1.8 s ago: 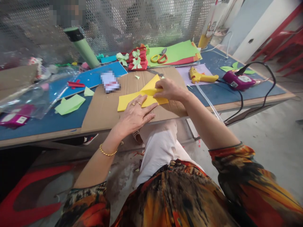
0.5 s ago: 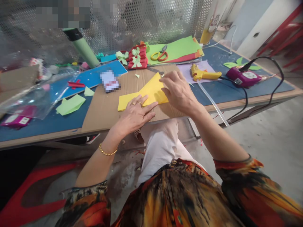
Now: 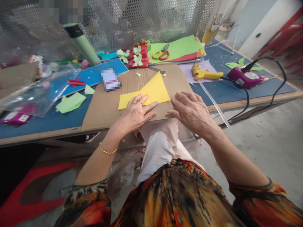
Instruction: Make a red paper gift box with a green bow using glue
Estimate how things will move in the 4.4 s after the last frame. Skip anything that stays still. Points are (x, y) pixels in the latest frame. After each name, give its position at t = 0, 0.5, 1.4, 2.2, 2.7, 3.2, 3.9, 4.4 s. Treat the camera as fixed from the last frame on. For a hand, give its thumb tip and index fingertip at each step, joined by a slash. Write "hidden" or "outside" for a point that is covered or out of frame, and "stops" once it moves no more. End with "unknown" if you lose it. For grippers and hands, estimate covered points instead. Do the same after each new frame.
left hand: (156, 113)/(157, 102) (156, 113)/(157, 102) (143, 118)/(139, 105) (153, 122)/(141, 106) (157, 122)/(146, 101) (136, 122)/(120, 112) (157, 124)/(151, 104) (152, 122)/(150, 105)
right hand: (167, 111)/(170, 104) (157, 119)/(158, 103) (153, 125)/(153, 104) (154, 119)/(154, 104) (153, 117)/(156, 109) (153, 120)/(156, 109) (165, 117)/(172, 107) (152, 123)/(153, 104)

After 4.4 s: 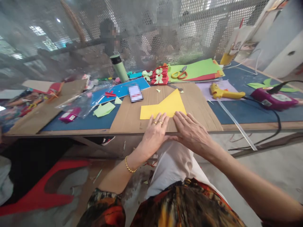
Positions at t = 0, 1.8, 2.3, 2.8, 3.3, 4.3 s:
folded yellow paper sheet: (169, 106) (166, 109) (173, 118) (173, 118) (174, 117) (176, 115)
small metal knife: (176, 88) hidden (203, 120) (198, 122) (191, 136) (192, 135)
left hand: (167, 133)/(167, 116) (167, 141)/(165, 117) (164, 140)/(165, 124) (164, 140)/(165, 125) (165, 140)/(166, 124) (167, 115)/(176, 116)

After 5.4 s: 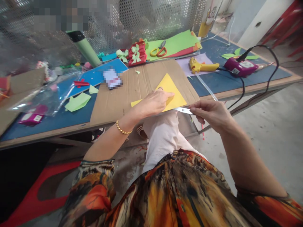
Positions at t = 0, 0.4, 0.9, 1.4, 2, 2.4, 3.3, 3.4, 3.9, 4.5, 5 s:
folded yellow paper sheet: (169, 95) (166, 97) (166, 97) (166, 97) (166, 96) (166, 96) (166, 96) (166, 96) (166, 95) (166, 95) (163, 97)
small metal knife: (183, 110) (181, 110) (179, 110) (175, 111) (169, 113) (169, 113) (163, 117) (162, 116) (160, 117) (160, 123) (185, 101)
left hand: (162, 99)/(171, 98) (155, 103)/(162, 97) (157, 101)/(163, 97) stops
right hand: (184, 108)/(187, 110) (179, 108)/(183, 112) (179, 109)/(183, 113) (177, 110)/(179, 114) (173, 112)/(175, 116) (173, 111)/(175, 114) (168, 116)/(169, 120) (168, 116)/(169, 120) (165, 116)/(166, 120) (164, 119)/(164, 124) (195, 104)/(194, 105)

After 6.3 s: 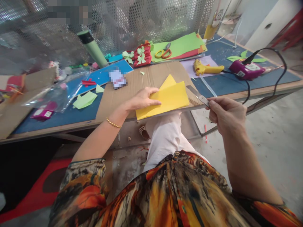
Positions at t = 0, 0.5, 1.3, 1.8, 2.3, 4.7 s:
small metal knife: (198, 95) (174, 112) (160, 119) (153, 123) (152, 123) (160, 63)
left hand: (161, 105)/(158, 101) (163, 100)/(159, 98) (161, 97)/(162, 90) (162, 97)/(164, 89) (162, 97)/(164, 89) (162, 101)/(157, 99)
right hand: (203, 101)/(207, 101) (174, 110)/(175, 112) (163, 118)/(163, 122) (157, 121)/(154, 122) (155, 124)/(152, 126) (165, 64)/(167, 62)

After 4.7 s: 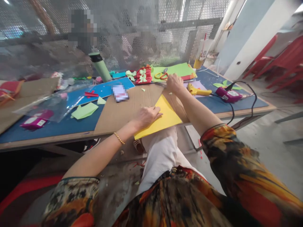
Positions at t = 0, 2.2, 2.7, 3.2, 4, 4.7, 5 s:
folded yellow paper sheet: (163, 117) (147, 107) (127, 57) (114, 63) (112, 118) (137, 129) (136, 130)
scissors with yellow and orange handles: (162, 74) (162, 74) (162, 74) (169, 88) (192, 138) (190, 151) (190, 152)
left hand: (161, 117)/(156, 115) (141, 110)/(132, 105) (137, 64)/(133, 70) (133, 72)/(132, 74) (146, 117)/(139, 114) (164, 134)/(155, 123) (163, 136)/(153, 123)
right hand: (164, 85)/(165, 84) (150, 86)/(153, 88) (158, 73)/(162, 70) unknown

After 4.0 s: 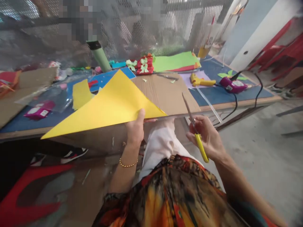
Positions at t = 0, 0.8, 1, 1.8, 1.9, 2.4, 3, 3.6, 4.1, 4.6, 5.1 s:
folded yellow paper sheet: (114, 106) (139, 117) (138, 118) (136, 121) (140, 122) (131, 125) (135, 124) (134, 124) (131, 125) (132, 125) (129, 125)
scissors with yellow and orange handles: (194, 125) (193, 139) (193, 140) stops
left hand: (148, 105)/(141, 103) (166, 122)/(157, 112) (165, 123)/(154, 112) (163, 124)/(150, 111) (166, 126)/(155, 113) (172, 128)/(167, 131) (175, 131)/(169, 131) (176, 130)/(168, 125) (176, 130)/(168, 132) (177, 130)/(171, 132) (174, 131)/(169, 133)
right hand: (183, 133)/(189, 120) (183, 145)/(186, 135) (183, 146)/(186, 136) (185, 149)/(186, 138) (186, 149)/(187, 138) (187, 149)/(189, 138) (188, 147)/(188, 138) (187, 150)/(186, 138) stops

